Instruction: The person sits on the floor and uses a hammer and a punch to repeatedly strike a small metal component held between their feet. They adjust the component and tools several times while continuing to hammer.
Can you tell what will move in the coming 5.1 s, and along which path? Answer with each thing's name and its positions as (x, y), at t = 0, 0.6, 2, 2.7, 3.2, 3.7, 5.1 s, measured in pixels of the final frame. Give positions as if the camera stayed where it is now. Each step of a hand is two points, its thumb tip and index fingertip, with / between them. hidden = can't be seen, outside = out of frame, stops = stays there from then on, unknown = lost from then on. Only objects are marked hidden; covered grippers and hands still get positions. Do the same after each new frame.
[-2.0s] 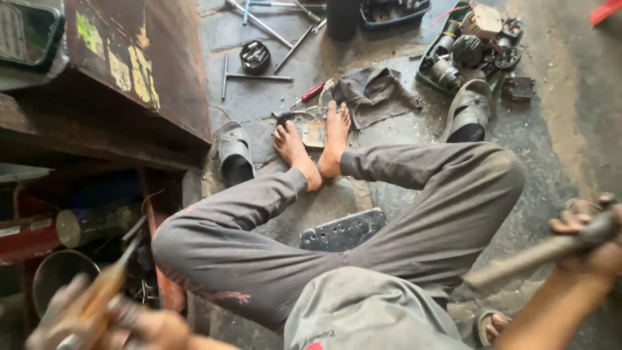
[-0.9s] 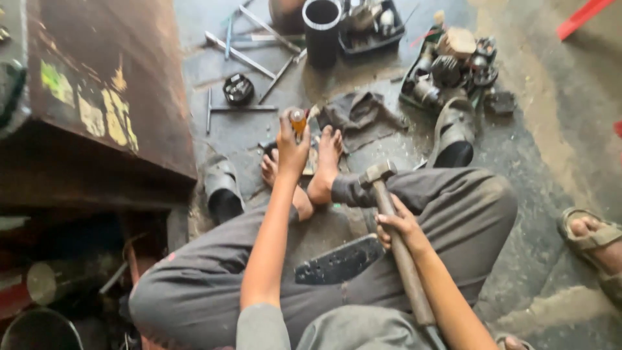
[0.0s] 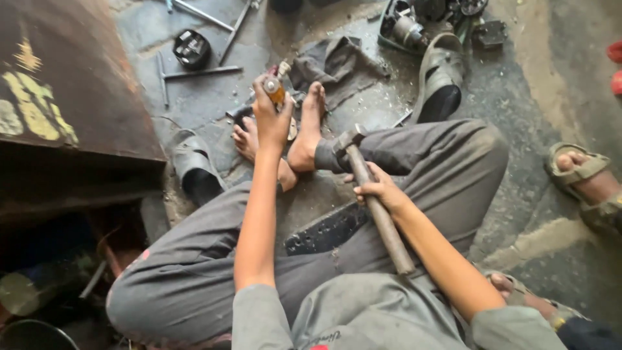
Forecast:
hammer with dark handle: (369, 190) (361, 193) (361, 190) (318, 114) (325, 82) (361, 45) (424, 159)
orange-handled screwdriver (punch): (276, 93) (270, 85) (262, 95) (274, 98) (254, 88) (278, 92) (266, 86)
left hand: (289, 93)/(268, 73) (284, 88)/(260, 64) (275, 93)/(259, 78) (283, 103)/(274, 92) (269, 92)/(255, 78) (283, 97)/(275, 83) (282, 90)/(255, 72)
right hand: (358, 190)/(354, 166) (347, 195)/(337, 167) (345, 186)/(344, 179) (317, 137)/(316, 122) (326, 117)/(328, 100) (329, 92)/(349, 85) (408, 177)/(411, 167)

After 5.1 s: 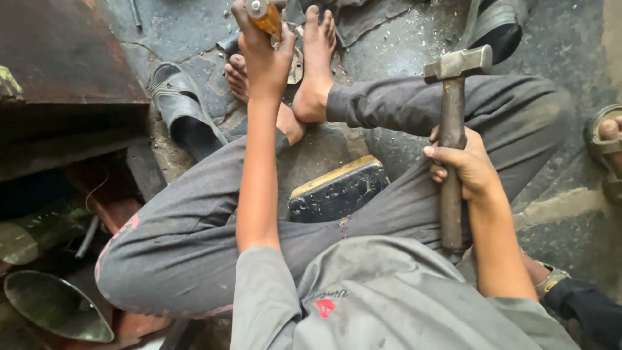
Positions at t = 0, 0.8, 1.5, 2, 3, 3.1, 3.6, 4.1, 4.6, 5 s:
hammer with dark handle: (452, 131) (449, 134) (453, 129) (447, 137) (382, 28) (370, 34) (356, 57) (363, 38) (350, 13) (324, 54)
orange-handled screwdriver (punch): (267, 19) (273, 20) (271, 24) (289, 2) (322, 23) (306, 16) (313, 25) (303, 14) (298, 17) (294, 33)
left hand: (287, 26)/outside (292, 26)/outside (292, 13)/(282, 6) outside (339, 11)/(329, 9) (330, 10)/(319, 2) (327, 14)/outside (325, 2)/outside (319, 10)/outside outside
right hand: (429, 152)/(434, 139) (426, 148)/(433, 135) (431, 148)/(436, 136) (423, 145)/(430, 132) (356, 89)/(369, 70) (346, 90)/(358, 69) (351, 83)/(356, 59) (352, 79)/(357, 57) (361, 76)/(362, 47) (321, 101)/(312, 42)

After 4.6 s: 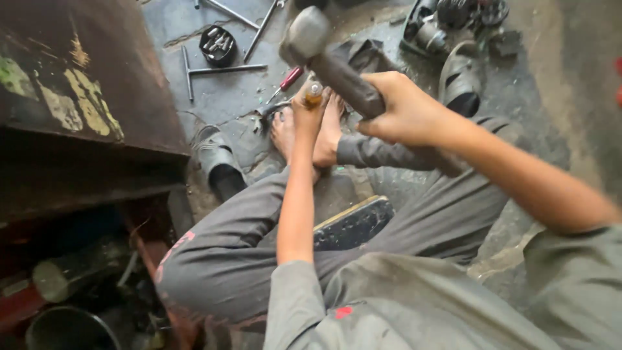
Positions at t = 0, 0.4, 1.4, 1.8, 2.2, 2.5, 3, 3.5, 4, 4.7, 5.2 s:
hammer with dark handle: (358, 92) (345, 115) (423, 188) (426, 184) (420, 185) (424, 183) (432, 191) (482, 202) (488, 174) (444, 190) (520, 226)
orange-handled screwdriver (punch): (313, 96) (311, 106) (269, 91) (283, 106) (286, 118) (318, 126) (317, 145) (310, 139) (318, 138) (313, 146) (304, 144)
left hand: (328, 92)/(320, 86) (331, 83)/(323, 84) (281, 78)/(281, 89) (257, 99)/(274, 88) (289, 95)/(277, 95) (336, 121)/(317, 125) (327, 134)/(314, 134) (321, 130)/(309, 128) (330, 135)/(317, 131) (327, 139)/(314, 135) (317, 132)/(307, 131)
right hand: (367, 129)/(366, 112) (343, 143)/(337, 108) (406, 194)/(414, 190) (410, 191)/(417, 187) (408, 195)/(413, 188) (410, 207)/(417, 198) (416, 232)/(424, 218) (432, 244)/(446, 230) (429, 209)/(445, 198) (420, 233)/(429, 215) (447, 245)/(465, 241)

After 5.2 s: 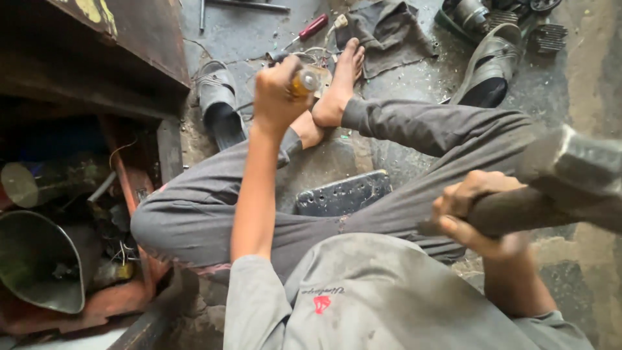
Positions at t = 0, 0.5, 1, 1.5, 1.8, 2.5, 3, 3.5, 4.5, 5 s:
hammer with dark handle: (520, 206) (446, 178) (425, 176) (422, 172) stops
orange-handled screwdriver (punch): (302, 85) (343, 112) (319, 61) (318, 52) (318, 55) (311, 53) (306, 59) (301, 56) (325, 70) (286, 47)
left hand: (319, 74)/(307, 70) (342, 107)/(334, 89) (337, 63)/(318, 45) (340, 52)/(323, 35) (339, 56)/(322, 44) (335, 51)/(307, 33) (332, 57)/(304, 44) (317, 52)/(304, 52) (333, 69)/(329, 48) (294, 49)/(262, 35)
right hand: (433, 217)/(454, 215) (409, 209)/(419, 183) (404, 177)/(407, 162) stops

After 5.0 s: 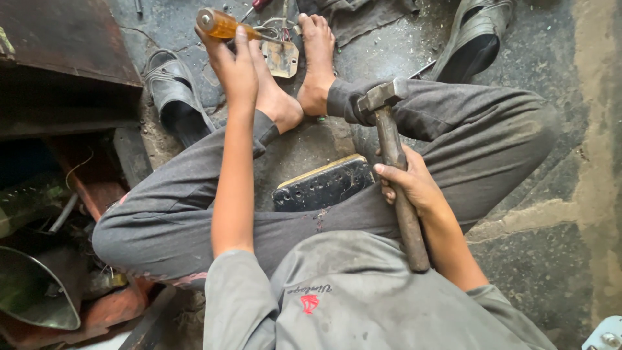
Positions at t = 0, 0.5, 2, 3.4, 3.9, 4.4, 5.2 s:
hammer with dark handle: (394, 161) (394, 161) outside (311, 22) (386, 95) (422, 145) (417, 142)
orange-handled screwdriver (punch): (231, 27) (235, 27) (269, 22) (261, 17) (223, 17) (243, 14) (264, 8)
left hand: (241, 29)/(199, 18) (247, 28)/(216, 12) (277, 24)/(258, 9) (273, 21)/outside (239, 17)/outside (262, 14)/(236, 6) (278, 12)/outside
right hand: (377, 169)/(378, 153) (377, 169)/(379, 155) (333, 34)/(343, 10) (315, 33)/outside (375, 120)/(390, 98) (400, 162)/(413, 143) (400, 159)/(404, 146)

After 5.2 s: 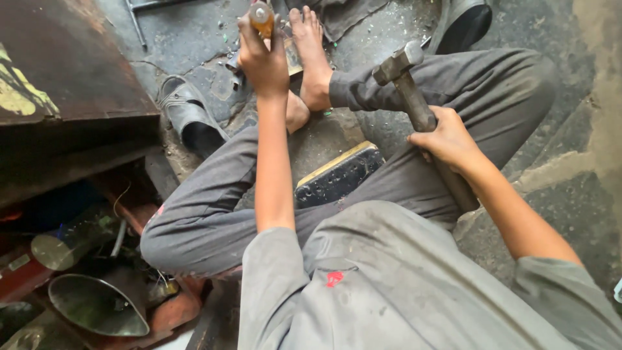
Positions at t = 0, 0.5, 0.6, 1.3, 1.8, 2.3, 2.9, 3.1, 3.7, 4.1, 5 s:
hammer with dark handle: (423, 119) (414, 123) (412, 124) (368, 53) (300, 55) outside outside (305, 33) outside outside outside
orange-handled screwdriver (punch): (262, 21) (256, 20) (264, 23) (279, 15) (291, 18) (260, 7) (266, 11) (268, 21) (260, 21) (252, 24) (264, 19)
left hand: (275, 23)/(252, 13) (275, 20)/(248, 10) (278, 20)/(253, 6) (291, 15)/(268, 2) (293, 21)/(267, 9) (275, 9)/outside (278, 15)/outside (277, 20)/outside (272, 24)/outside (265, 23)/(241, 7) (277, 24)/(254, 8)
right hand: (409, 138)/(411, 124) (404, 140)/(404, 128) (401, 143)/(401, 130) (355, 85)/(362, 70) (322, 72)/(308, 41) (357, 14)/outside (322, 1)/outside (302, 45)/(302, 23) (315, 23)/outside (328, 23)/outside (354, 5)/outside

